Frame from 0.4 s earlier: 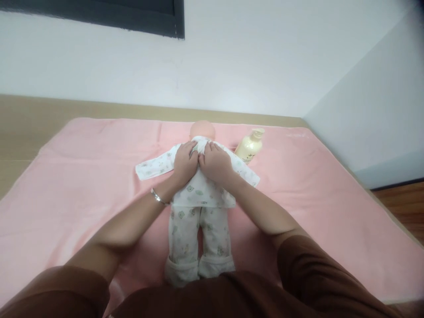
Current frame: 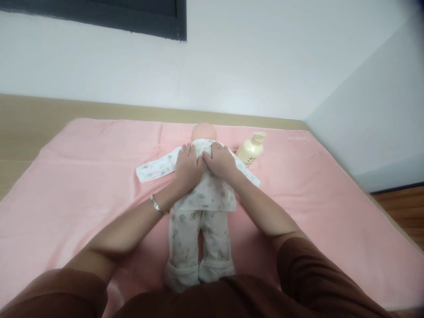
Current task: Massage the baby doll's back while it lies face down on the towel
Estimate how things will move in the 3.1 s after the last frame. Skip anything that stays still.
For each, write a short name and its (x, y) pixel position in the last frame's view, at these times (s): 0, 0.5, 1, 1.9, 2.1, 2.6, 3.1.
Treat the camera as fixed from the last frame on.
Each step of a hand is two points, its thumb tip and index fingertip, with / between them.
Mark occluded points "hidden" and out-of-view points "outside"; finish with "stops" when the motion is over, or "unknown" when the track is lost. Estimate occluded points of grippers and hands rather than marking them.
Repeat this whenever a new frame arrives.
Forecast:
left hand: (198, 156)/(192, 145) (197, 153)/(196, 150) (200, 153)/(200, 152) (188, 145)/(197, 146) stops
right hand: (205, 152)/(210, 148) (207, 155)/(207, 152) (207, 152)/(211, 145) (204, 157)/(199, 147) stops

